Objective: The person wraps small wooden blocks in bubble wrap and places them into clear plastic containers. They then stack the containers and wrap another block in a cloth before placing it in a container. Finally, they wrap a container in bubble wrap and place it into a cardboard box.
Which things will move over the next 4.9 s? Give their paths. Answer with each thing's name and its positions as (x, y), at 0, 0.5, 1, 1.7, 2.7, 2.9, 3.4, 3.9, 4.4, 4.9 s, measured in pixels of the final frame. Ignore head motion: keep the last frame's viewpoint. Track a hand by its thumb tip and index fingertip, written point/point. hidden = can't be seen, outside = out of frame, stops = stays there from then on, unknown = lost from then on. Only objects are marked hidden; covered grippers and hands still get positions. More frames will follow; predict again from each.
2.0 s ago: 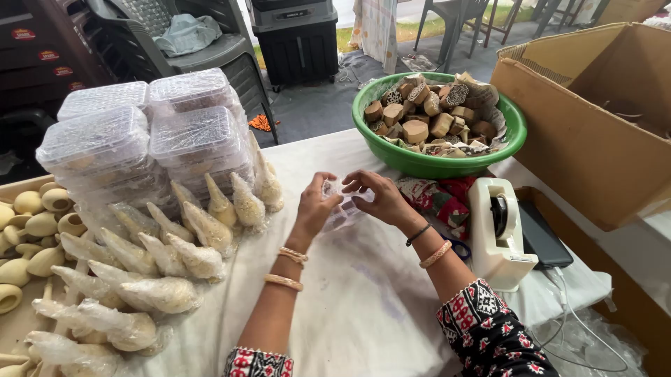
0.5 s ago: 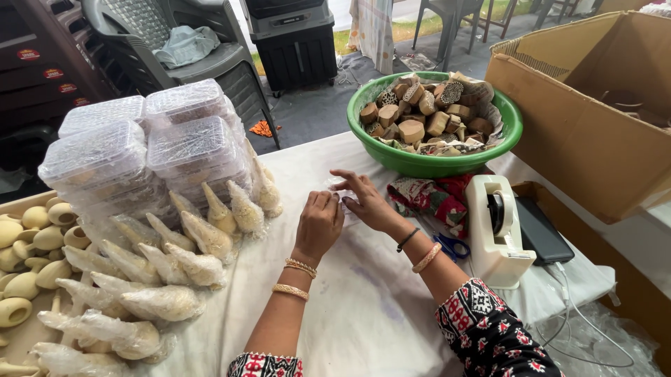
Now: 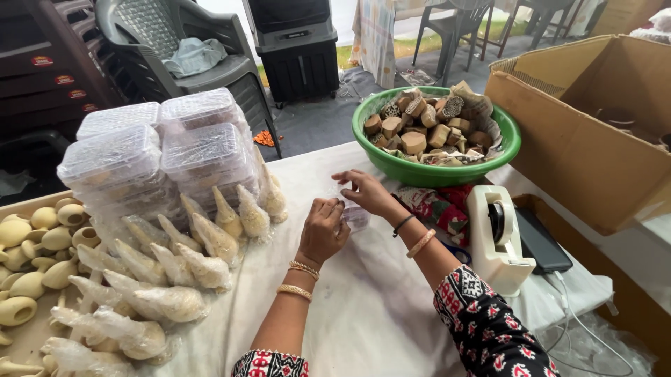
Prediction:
clear plastic container wrapped in film: (352, 215) (349, 214) (349, 214) (345, 214) (343, 215) (343, 215) (341, 216) (341, 218) (337, 217) (335, 216)
left hand: (342, 221)/(342, 204) (342, 220)/(341, 207) (339, 220)/(340, 202) (339, 219)/(340, 202) (338, 220)/(339, 206) (340, 220)/(340, 207) (322, 210)/(320, 196) (326, 210)/(331, 196) (324, 212)/(326, 193) (324, 210)/(326, 199)
right hand: (342, 192)/(333, 179) (338, 194)/(335, 191) (340, 193)/(340, 189) (338, 193)/(340, 191) (333, 195)/(332, 194) (334, 194)/(336, 194) (336, 195)/(333, 194) (339, 216)/(334, 206) (340, 208)/(331, 202) (342, 209)/(331, 205)

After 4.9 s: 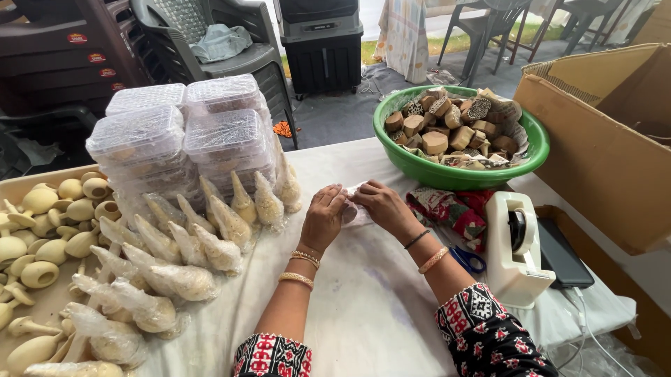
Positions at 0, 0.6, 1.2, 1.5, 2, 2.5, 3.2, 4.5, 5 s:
right hand: (360, 203)/(350, 198) (354, 182)/(354, 176) (352, 191)/(348, 189) (351, 198)/(350, 192) (354, 199)/(353, 189) (355, 197)/(353, 190) (355, 198)/(358, 188) (544, 238)/(545, 238) (531, 254)/(526, 255)

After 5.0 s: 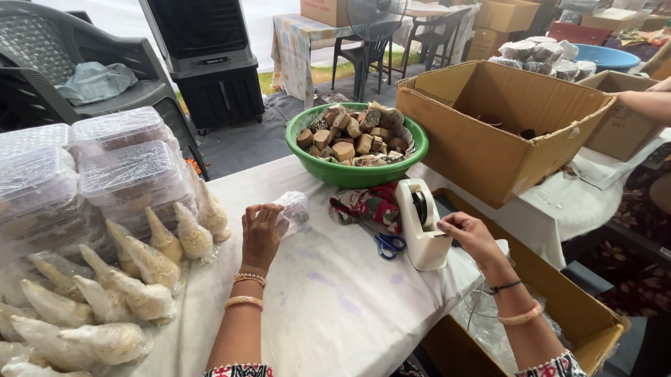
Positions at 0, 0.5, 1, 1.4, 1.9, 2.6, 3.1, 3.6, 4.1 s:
strip of clear tape: (435, 224) (441, 241) (445, 251) (375, 229) (291, 203) hidden hidden hidden hidden
left hand: (276, 222)/(282, 208) (277, 221)/(281, 207) (281, 221)/(282, 209) (280, 221)/(285, 209) (285, 220)/(286, 210) (280, 222)/(285, 209) (278, 220)/(283, 203) (279, 220)/(286, 209) (274, 219)/(261, 193)
right hand: (441, 224)/(438, 227) (449, 245)/(448, 248) (447, 256)/(446, 257) (386, 257)/(385, 253) (290, 201)/(294, 203) (290, 210)/(287, 202) (294, 213)/(289, 202) stops

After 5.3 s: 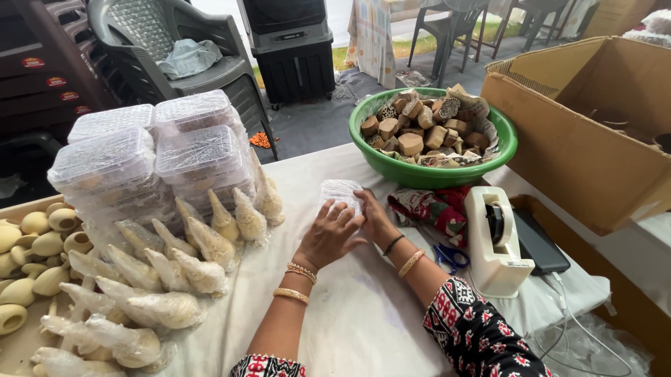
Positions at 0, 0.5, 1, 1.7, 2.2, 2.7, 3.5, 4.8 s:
clear plastic container wrapped in film: (340, 203) (338, 217) (337, 218) (331, 217) (331, 230) (340, 206) (347, 208) (349, 209)
left hand: (364, 240)/(361, 218) (321, 195)/(319, 187) (322, 199)/(319, 191) (311, 198)/(312, 187) (332, 203)/(334, 194) (337, 208)/(333, 190) (338, 200)/(336, 199) (345, 214)/(348, 190)
right hand: (357, 190)/(351, 189) (350, 186)/(331, 185) (350, 184)/(332, 189) (353, 178)/(328, 191) (349, 232)/(333, 202) (348, 208)/(347, 184) (348, 205)/(340, 186) (352, 206)/(352, 192)

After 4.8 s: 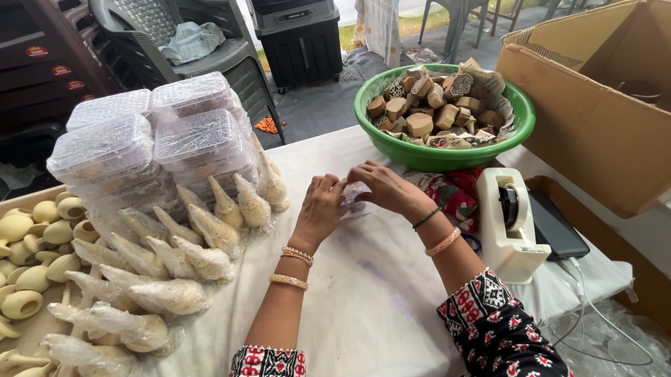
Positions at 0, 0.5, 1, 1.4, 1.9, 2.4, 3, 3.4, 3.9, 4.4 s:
left hand: (346, 205)/(348, 179) (346, 206)/(347, 188) (344, 201)/(344, 192) (330, 201)/(335, 184) (333, 199)/(338, 190) (331, 198)/(333, 185) (331, 198)/(333, 183) (330, 197)/(334, 181) (327, 194)/(335, 190) (326, 198)/(330, 187)

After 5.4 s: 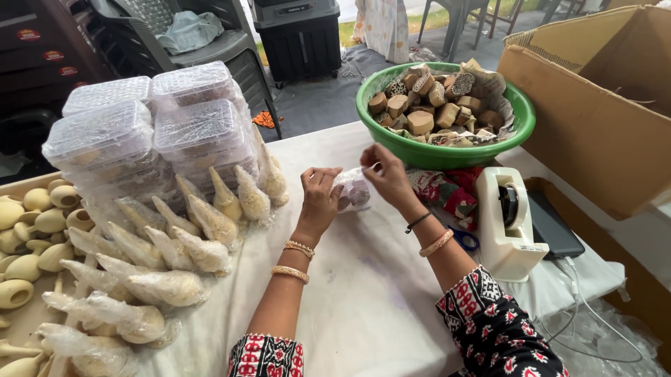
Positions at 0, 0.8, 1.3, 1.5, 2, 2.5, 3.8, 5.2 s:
clear plastic container wrapped in film: (351, 192) (349, 195) (343, 191) (341, 189) (340, 196) (338, 207) (340, 233) (344, 224)
left hand: (340, 186)/(342, 168) (346, 194)/(340, 177) (343, 192)/(338, 174) (345, 191)/(334, 173) (370, 223)/(370, 195) (326, 195)/(321, 183) (315, 187)/(322, 202) (295, 184)/(325, 195)
right hand: (361, 171)/(363, 162) (357, 196)/(349, 176) (353, 189)/(349, 181) (352, 189)/(348, 178) (359, 184)/(363, 178) (365, 177)/(361, 171) (350, 185)/(337, 197) (355, 182)/(343, 193)

